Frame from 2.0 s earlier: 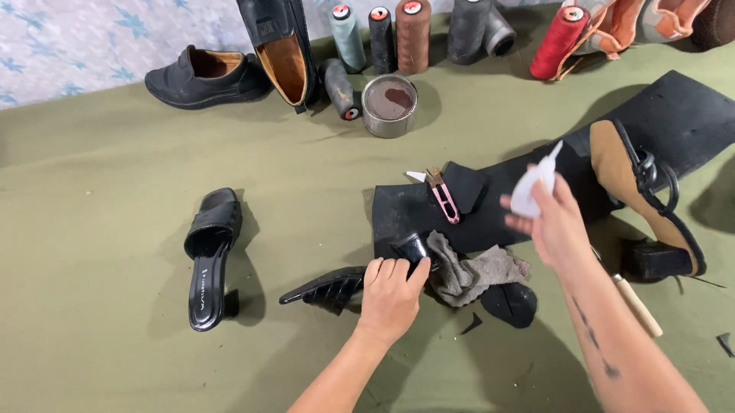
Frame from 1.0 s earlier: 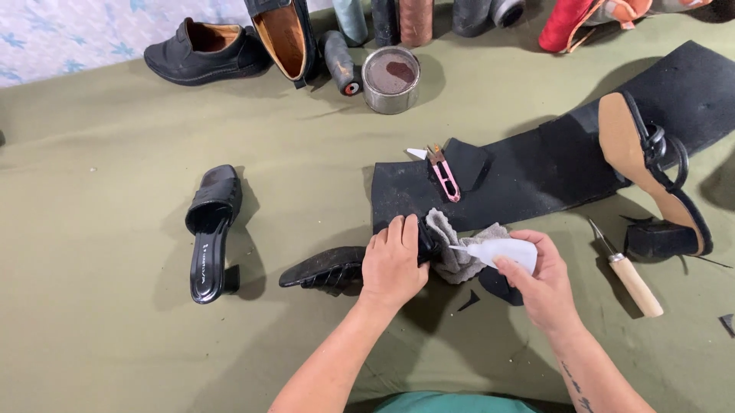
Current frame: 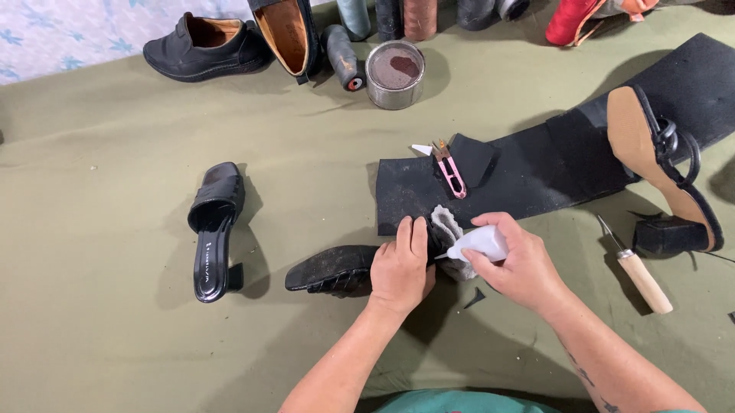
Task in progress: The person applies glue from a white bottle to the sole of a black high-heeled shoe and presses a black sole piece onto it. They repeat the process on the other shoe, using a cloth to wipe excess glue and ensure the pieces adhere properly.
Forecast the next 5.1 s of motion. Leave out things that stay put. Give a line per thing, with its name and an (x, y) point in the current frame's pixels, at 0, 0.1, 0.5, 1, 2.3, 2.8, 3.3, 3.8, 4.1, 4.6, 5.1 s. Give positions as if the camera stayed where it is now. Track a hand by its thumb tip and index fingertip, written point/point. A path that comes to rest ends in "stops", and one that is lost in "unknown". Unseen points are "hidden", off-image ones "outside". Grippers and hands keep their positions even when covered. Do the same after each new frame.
left hand: (422, 264)/(418, 219) (422, 265)/(418, 220) (425, 267)/(421, 220) (426, 267)/(422, 218) (433, 258)/(420, 216) stops
right hand: (469, 256)/(477, 227) (466, 255)/(474, 226) (473, 249)/(479, 220) (469, 255)/(475, 226) (472, 248)/(480, 221) (469, 251)/(480, 215) (466, 253)/(479, 224) (461, 252)/(476, 225) (458, 254)/(472, 226) (448, 255)/(461, 230) (446, 257)/(458, 229)

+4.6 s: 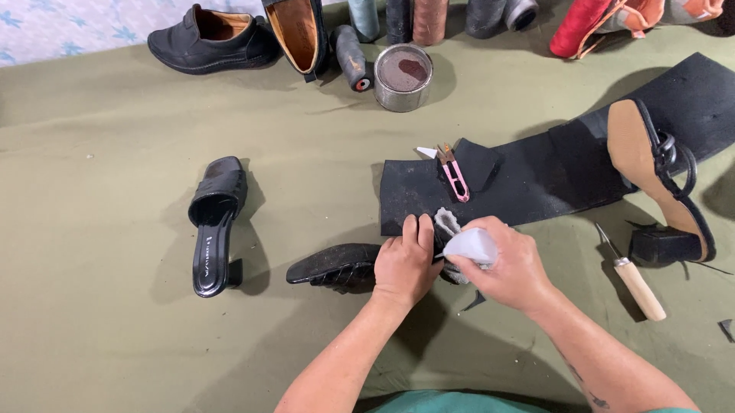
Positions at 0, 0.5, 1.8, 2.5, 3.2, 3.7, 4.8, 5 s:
white glue bottle: (470, 247) (468, 245) (477, 241) (465, 248) (499, 233) (590, 232) (565, 230) (547, 216)
glossy black block-heel shoe: (364, 264) (364, 264) (364, 264) (364, 264) (364, 265) (360, 245) (394, 204) (386, 203)
left hand: (435, 261)/(424, 216) (435, 262)/(424, 215) (434, 263)/(424, 217) (434, 262)/(424, 215) (432, 262)/(423, 218) (432, 275)/(425, 230) (395, 259)/(386, 238) (380, 262)/(362, 235)
right hand: (451, 256)/(465, 231) (449, 257)/(462, 230) (461, 250)/(475, 224) (448, 258)/(460, 233) (477, 245)/(497, 219) (606, 231)/(583, 222) (573, 237)/(570, 224) (563, 219)/(563, 202)

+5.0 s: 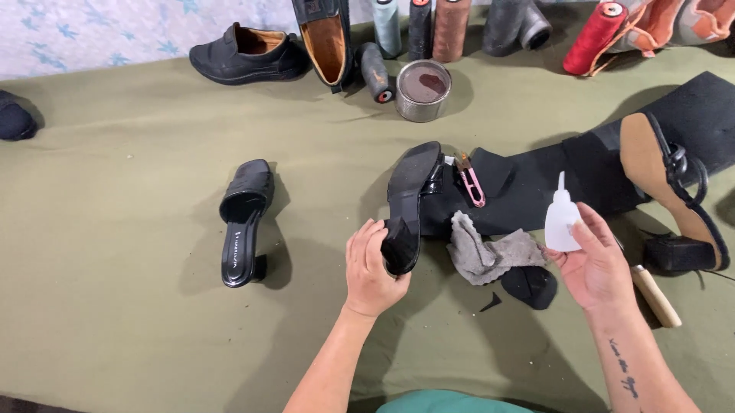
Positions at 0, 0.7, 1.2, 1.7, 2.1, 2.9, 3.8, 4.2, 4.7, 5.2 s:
white glue bottle: (562, 220) (535, 200) (560, 183) stops
glossy black block-heel shoe: (408, 203) (397, 195) (396, 195) (386, 192) (381, 192) (391, 199) (390, 196) (396, 199) (406, 198) (428, 193)
left hand: (400, 259)/(384, 232) (383, 253)/(363, 221) (385, 254)/(363, 220) (381, 246)/(349, 222) (380, 246)/(346, 223) (382, 252)/(353, 224) (383, 250)/(351, 222) (387, 258)/(362, 226) (391, 255)/(374, 229) (440, 244)/(426, 221)
right hand: (577, 224)/(578, 208) (528, 204)/(551, 194) (539, 189)/(569, 186) (523, 232)/(597, 209) (514, 288)/(563, 253) (516, 285)/(548, 256) (518, 284)/(550, 253) (518, 293)/(543, 263) (520, 293)/(543, 259) (514, 290)/(538, 258)

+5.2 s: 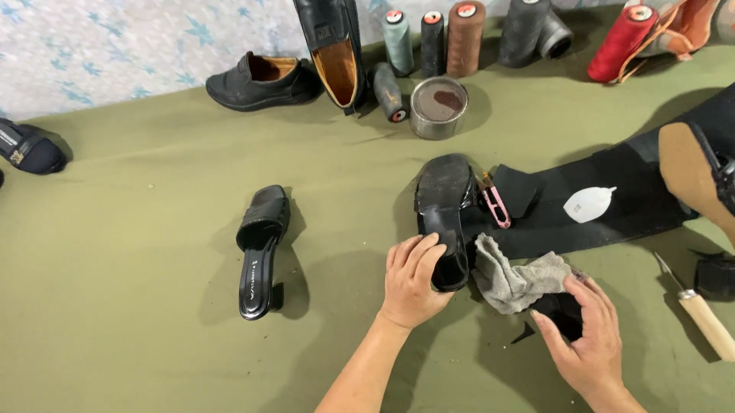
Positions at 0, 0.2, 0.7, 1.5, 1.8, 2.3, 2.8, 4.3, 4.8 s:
left hand: (458, 271)/(441, 248) (451, 271)/(424, 245) (445, 269)/(418, 239) (430, 271)/(406, 237) (435, 272)/(412, 237) (440, 275)/(425, 243) stops
right hand: (540, 318)/(565, 283) (534, 315)/(558, 280) (531, 316)/(553, 280) (527, 308)/(551, 278) (525, 305)/(546, 278) (516, 295)/(536, 270) (515, 298)/(531, 270) stops

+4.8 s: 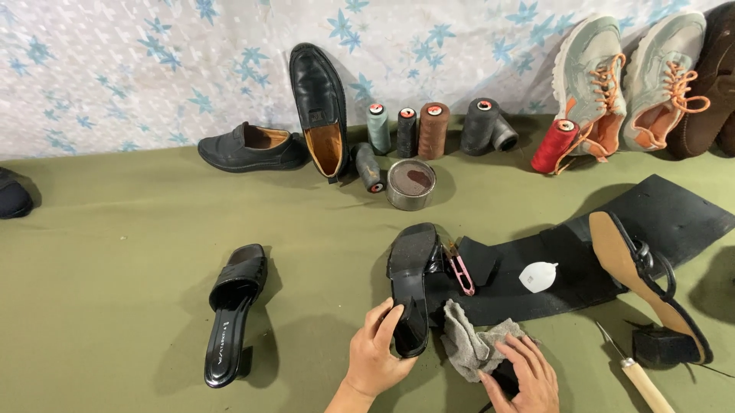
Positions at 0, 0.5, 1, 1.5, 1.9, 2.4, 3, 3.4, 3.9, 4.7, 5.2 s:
right hand: (481, 370)/(494, 340) (478, 368)/(492, 338) (477, 368)/(491, 340) (477, 369)/(491, 340) (477, 365)/(490, 338) (478, 362)/(493, 338) (490, 360)/(491, 337) (493, 360)/(490, 338) (492, 360)/(488, 337) (498, 359)/(492, 339) (499, 357)/(493, 337)

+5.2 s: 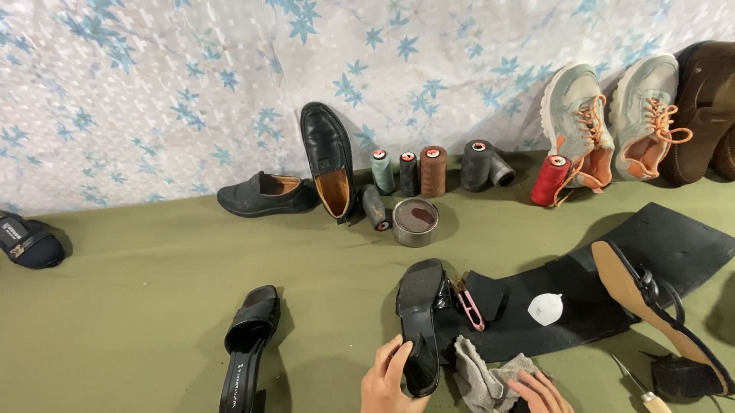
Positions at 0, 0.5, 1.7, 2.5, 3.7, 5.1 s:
white glue bottle: (546, 309) (546, 309) (546, 309) (546, 309) (542, 362) (509, 383)
glossy black block-heel shoe: (419, 324) (419, 325) (421, 323) (425, 310) (434, 313) (436, 311)
left hand: (427, 382)/(410, 343) (426, 384)/(409, 343) (425, 385)/(412, 343) (432, 364)/(415, 317) (449, 362)/(444, 327) (450, 363)/(446, 318)
right hand: (517, 395)/(510, 373) (509, 404)/(503, 377) (517, 397)/(509, 378) (513, 399)/(526, 369) (539, 373)/(548, 351) (491, 383)/(507, 361)

